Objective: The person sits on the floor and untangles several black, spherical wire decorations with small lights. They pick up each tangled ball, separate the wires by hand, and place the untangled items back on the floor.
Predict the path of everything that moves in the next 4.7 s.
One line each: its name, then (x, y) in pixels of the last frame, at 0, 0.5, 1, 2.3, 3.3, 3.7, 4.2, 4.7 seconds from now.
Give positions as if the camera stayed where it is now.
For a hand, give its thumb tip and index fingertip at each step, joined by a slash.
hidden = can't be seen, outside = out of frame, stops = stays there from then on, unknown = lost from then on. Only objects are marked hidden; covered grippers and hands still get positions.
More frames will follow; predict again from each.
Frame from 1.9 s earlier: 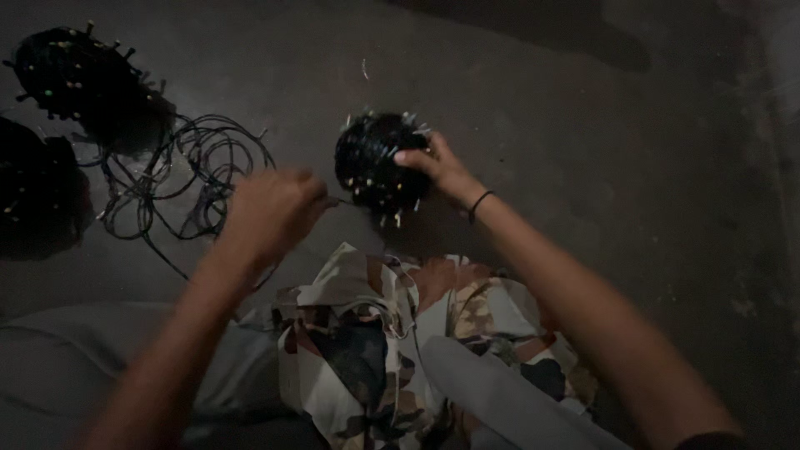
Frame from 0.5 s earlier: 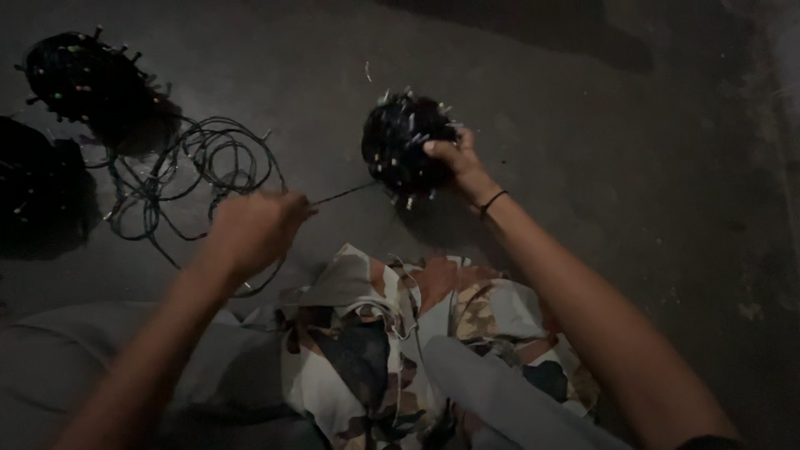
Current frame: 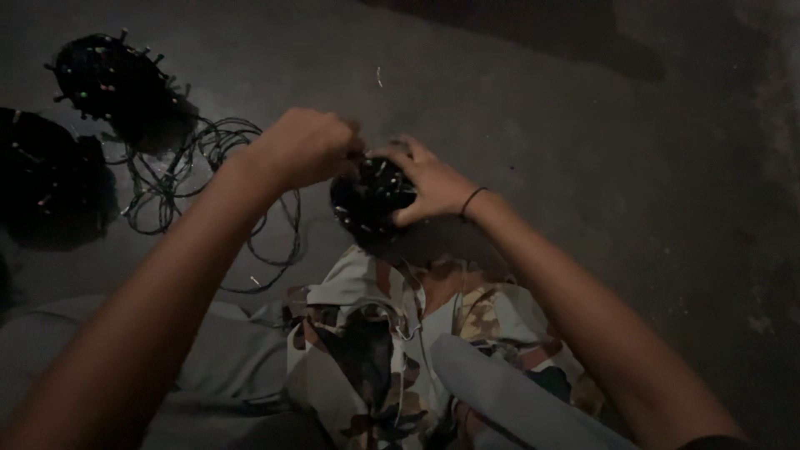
black ball of string lights: (375, 196) (374, 183) (375, 184) (372, 200) (362, 216) (401, 155) (398, 167) (373, 222)
left hand: (350, 171)/(355, 156) (376, 151)/(368, 145) (376, 152)/(359, 151) (348, 148)/(339, 161) (375, 155)/(364, 129) (339, 191)/(336, 211) (344, 219)/(336, 219) (367, 149)/(362, 139)
right hand: (399, 224)/(374, 152) (380, 224)/(388, 140) (381, 226)/(393, 137) (422, 206)/(388, 169) (387, 244)/(384, 156) (452, 158)/(412, 143) (406, 179)/(434, 145) (393, 243)/(381, 170)

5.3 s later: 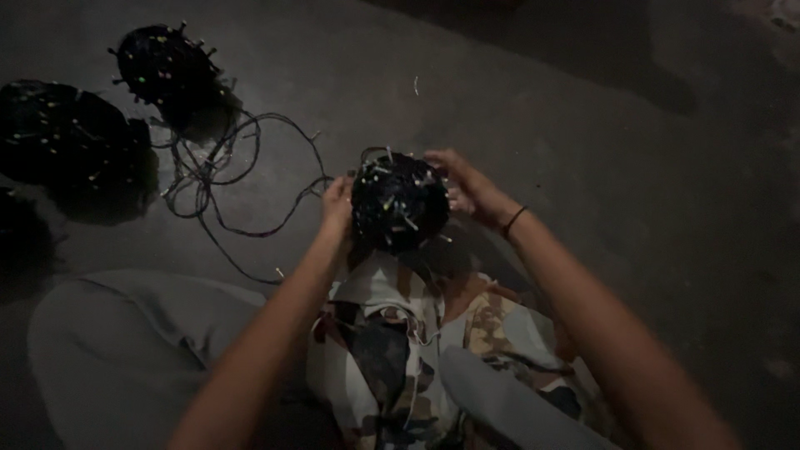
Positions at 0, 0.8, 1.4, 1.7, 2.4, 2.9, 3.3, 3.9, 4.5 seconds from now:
black ball of string lights: (399, 202) (449, 148) (416, 197) (405, 206) (407, 192) (436, 163) (408, 209) (406, 191) (411, 181)
left hand: (352, 182)/(360, 183) (387, 207)/(380, 211) (439, 166)/(433, 158) (417, 119)/(411, 114) (371, 157)/(361, 167) (368, 229)/(358, 231) (428, 152)/(425, 139) (372, 131)/(391, 142) (359, 166)/(371, 161)
right hand: (449, 158)/(427, 156) (502, 159)/(465, 144) (421, 216)/(452, 156) (451, 218)/(429, 196) (463, 196)/(419, 181) (470, 164)/(468, 151) (440, 213)/(435, 161) (463, 172)/(436, 142) (463, 177)/(425, 165)

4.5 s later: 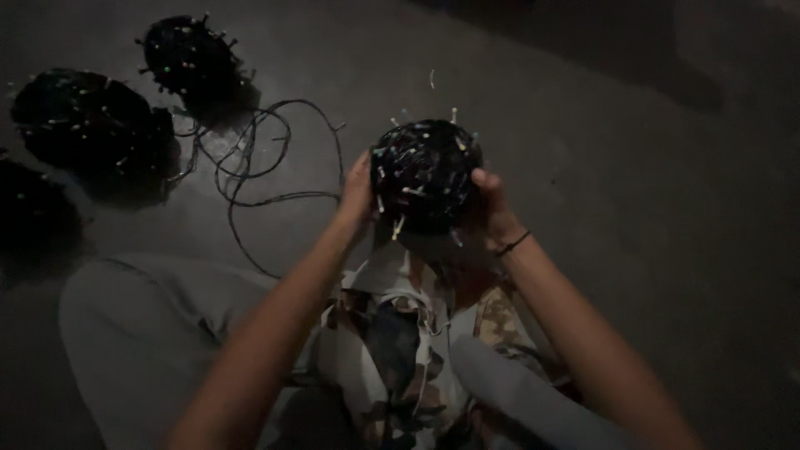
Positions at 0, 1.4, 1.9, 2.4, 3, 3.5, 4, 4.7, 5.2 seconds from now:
black ball of string lights: (424, 176) (405, 183) (439, 152) (402, 184) (409, 188) (439, 157) (409, 183) (415, 194) (437, 159)
left hand: (372, 160)/(384, 155) (386, 218)/(385, 214) (353, 298)/(358, 290) (398, 149)/(396, 146) (374, 142)/(373, 148) (365, 225)/(369, 220) (393, 199)/(401, 190) (420, 152)/(416, 142) (381, 168)/(384, 179)
right hand: (477, 172)/(439, 160) (401, 194)/(420, 142) (480, 133)/(446, 145) (406, 191)/(427, 146) (456, 177)/(446, 147) (459, 154)/(478, 136) (417, 215)/(423, 133) (423, 212)/(430, 146) (499, 163)/(449, 145)

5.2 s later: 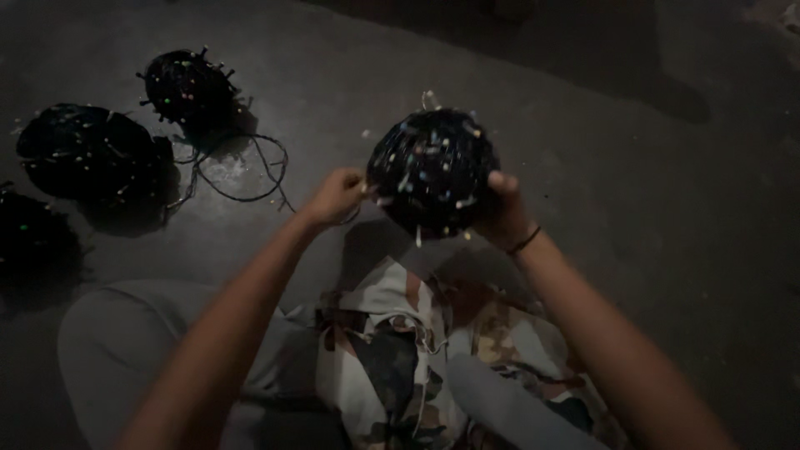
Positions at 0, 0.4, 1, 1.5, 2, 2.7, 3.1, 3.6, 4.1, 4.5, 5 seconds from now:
black ball of string lights: (432, 172) (424, 195) (411, 187) (413, 189) (398, 209) (421, 169) (390, 211) (395, 215) (421, 160) (417, 171) (423, 175)
left hand: (378, 183)/(383, 194) (376, 236)/(368, 231) (418, 180)/(425, 167) (421, 175)/(424, 159) (402, 136)/(390, 140) (369, 224)/(362, 222) (366, 191)/(366, 170) (375, 158)/(371, 164) (376, 209)/(379, 213) (364, 189)/(354, 185) (443, 114)/(424, 122)
right hand: (490, 175)/(443, 158) (426, 217)/(439, 150) (416, 232)/(436, 134) (421, 224)/(428, 144) (447, 216)/(422, 172) (421, 173)/(463, 145) (392, 233)/(406, 166) (428, 231)/(419, 169) (447, 165)/(442, 141) (415, 179)/(459, 145) (435, 139)/(428, 128)

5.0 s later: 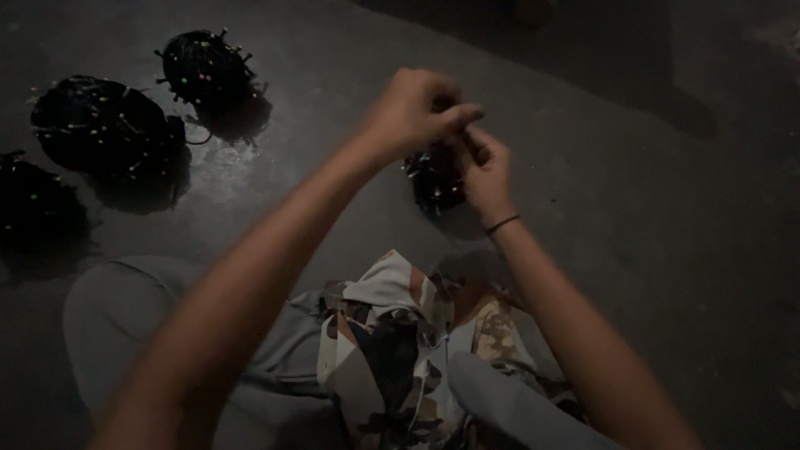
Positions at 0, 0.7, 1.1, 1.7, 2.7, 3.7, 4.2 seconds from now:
black ball of string lights: (439, 174) (462, 170) (452, 177) (447, 182) (444, 181) (439, 180) (435, 180)
left hand: (465, 113)/(444, 120) (471, 129)/(472, 126) (445, 162)/(453, 135) (432, 172)/(439, 150) (431, 175)/(444, 156) (427, 175)/(441, 156) (429, 165)/(432, 154)
right hand: (454, 138)/(447, 126) (521, 105)/(500, 104) (494, 128)/(475, 129) (484, 152)/(487, 151) (474, 169)/(482, 164) (461, 166)/(465, 166) (456, 166)/(458, 161)

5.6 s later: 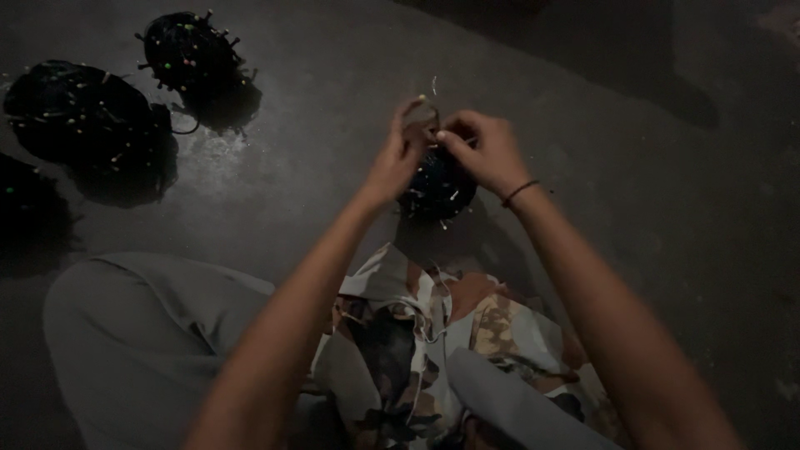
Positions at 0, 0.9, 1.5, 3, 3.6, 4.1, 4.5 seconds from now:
left hand: (425, 133)/(416, 98) (444, 218)/(436, 126) (456, 191)/(439, 134) (441, 172)/(432, 157) (439, 174)/(436, 153) (430, 158)/(431, 161) (435, 164)/(438, 150)
right hand: (442, 137)/(441, 129) (448, 130)/(449, 129) (461, 133)/(460, 126) (463, 173)/(465, 161) (455, 165)/(460, 158) stops

